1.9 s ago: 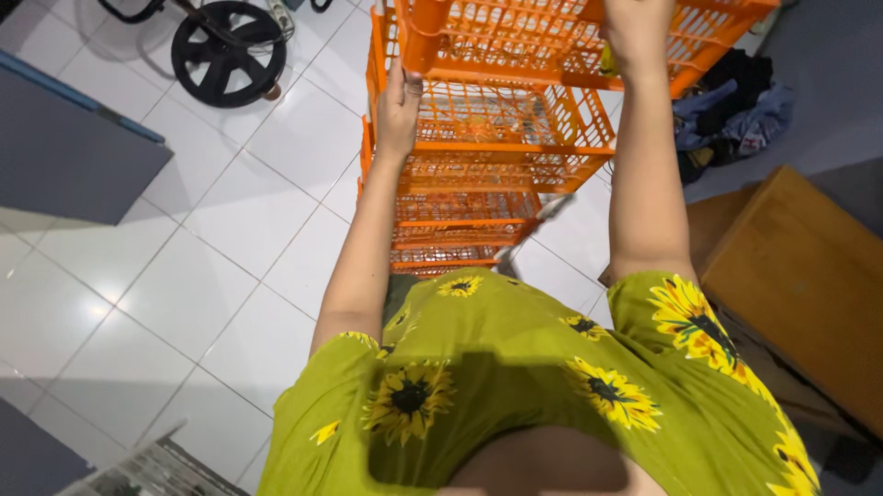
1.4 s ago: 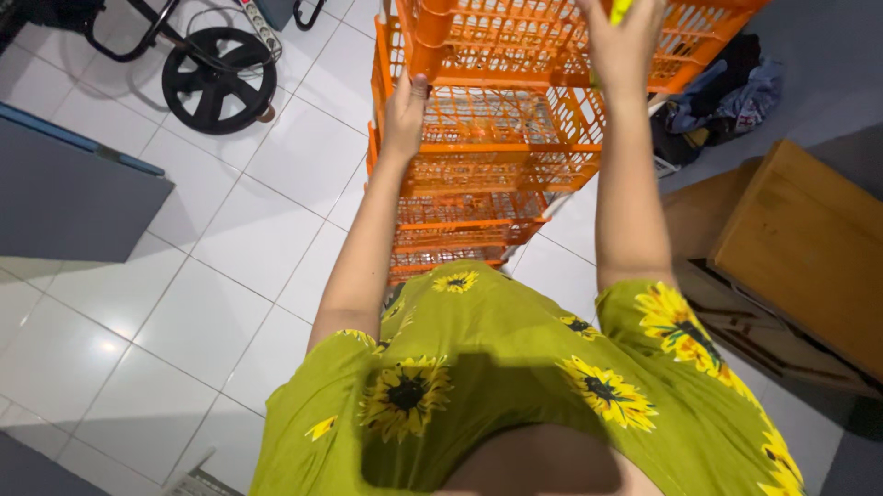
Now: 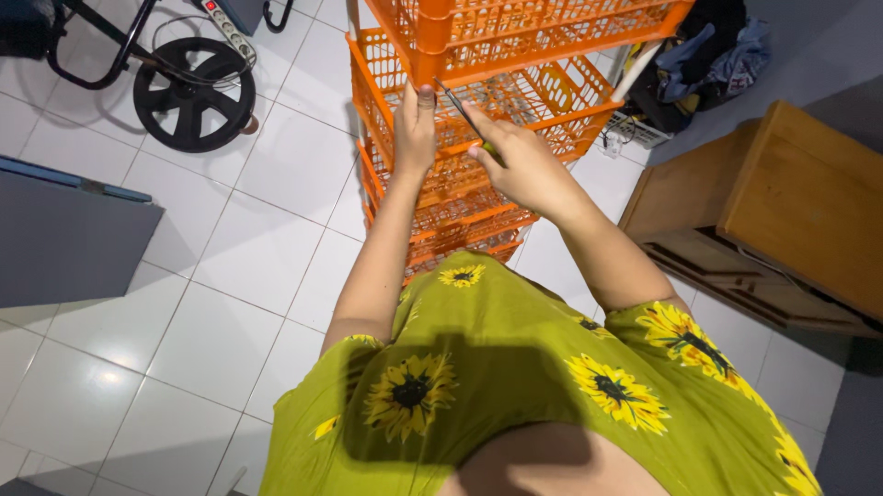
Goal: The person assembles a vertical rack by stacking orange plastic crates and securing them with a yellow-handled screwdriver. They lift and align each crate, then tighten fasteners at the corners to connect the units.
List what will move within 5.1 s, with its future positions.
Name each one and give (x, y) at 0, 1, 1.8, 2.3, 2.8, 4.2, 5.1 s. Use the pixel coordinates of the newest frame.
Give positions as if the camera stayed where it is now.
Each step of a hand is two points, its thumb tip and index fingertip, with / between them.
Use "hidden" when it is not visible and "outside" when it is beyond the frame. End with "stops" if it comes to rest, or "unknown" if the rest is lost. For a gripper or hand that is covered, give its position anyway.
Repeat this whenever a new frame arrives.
orange plastic crate: (517, 30) (518, 35) (498, 36) stops
yellow-handled screwdriver: (487, 143) (494, 140) (507, 144) (522, 164) (523, 149) (526, 161) (535, 163)
left hand: (425, 86)/(426, 65) (431, 89)/(432, 69) (457, 115)/(428, 94) (461, 126)/(412, 99) (468, 129)/(426, 107) (458, 135)/(444, 129) (465, 147)/(449, 137)
right hand: (472, 154)/(465, 100) (475, 146)/(465, 93) (498, 156)/(504, 134) (509, 162)/(498, 138) (511, 156)/(528, 117) (525, 181)/(541, 161) (529, 180)/(546, 158)

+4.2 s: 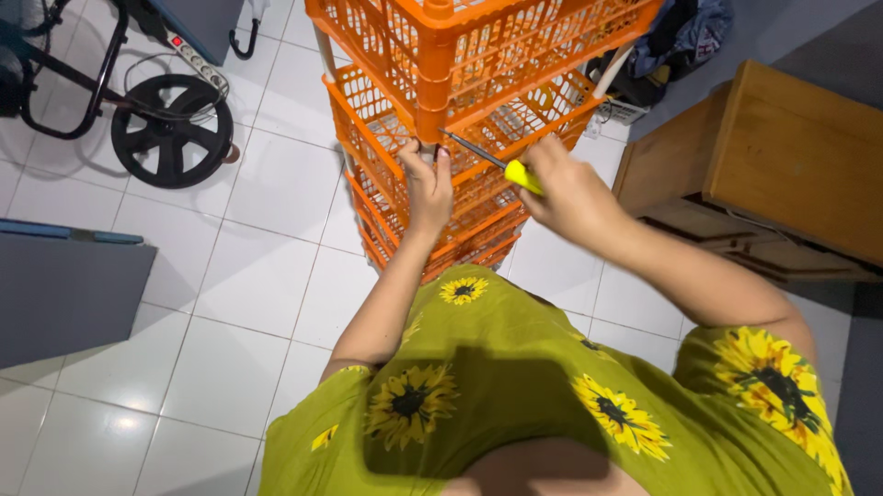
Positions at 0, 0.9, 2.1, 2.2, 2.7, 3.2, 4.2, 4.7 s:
yellow-handled screwdriver: (515, 171) (524, 173) (528, 193) (523, 190) (529, 194) (527, 177) (534, 189) (518, 198)
left hand: (444, 151)/(429, 147) (453, 162)/(436, 154) (466, 182)/(435, 158) (464, 181)/(434, 159) (464, 178)/(435, 157) (458, 173)/(438, 158) (469, 186)/(438, 160) (471, 168)/(433, 155)
right hand: (516, 191)/(529, 170) (520, 190)/(534, 166) (520, 191)/(516, 202) (513, 199)/(515, 210) (519, 169)/(509, 199) (519, 191)/(543, 181) (518, 177)/(510, 202) (506, 211)/(504, 195)

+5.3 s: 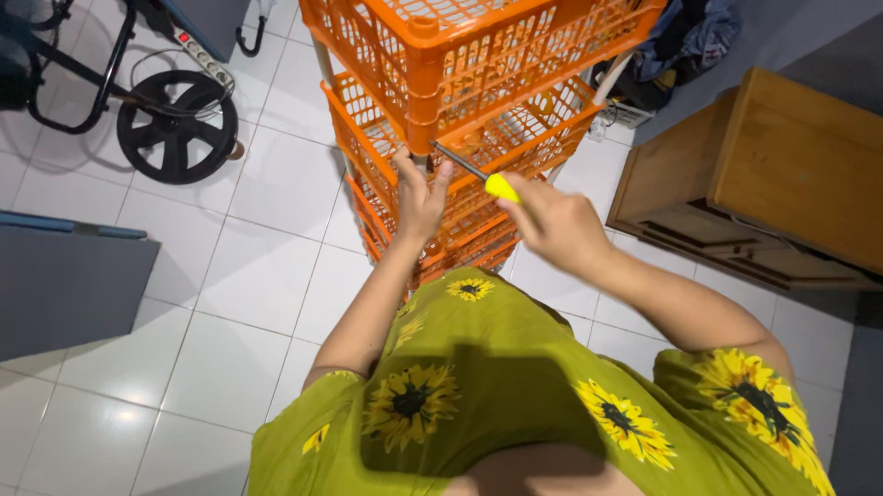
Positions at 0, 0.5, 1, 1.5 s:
yellow-handled screwdriver: (499, 187) (508, 180) (507, 197) (513, 208)
left hand: (446, 164)/(418, 147) (442, 169)/(420, 159) (451, 182)/(424, 168) (455, 192)/(426, 169)
right hand: (505, 203)/(508, 172) (500, 208)/(517, 186) (505, 204)/(512, 196) (512, 190)/(496, 225)

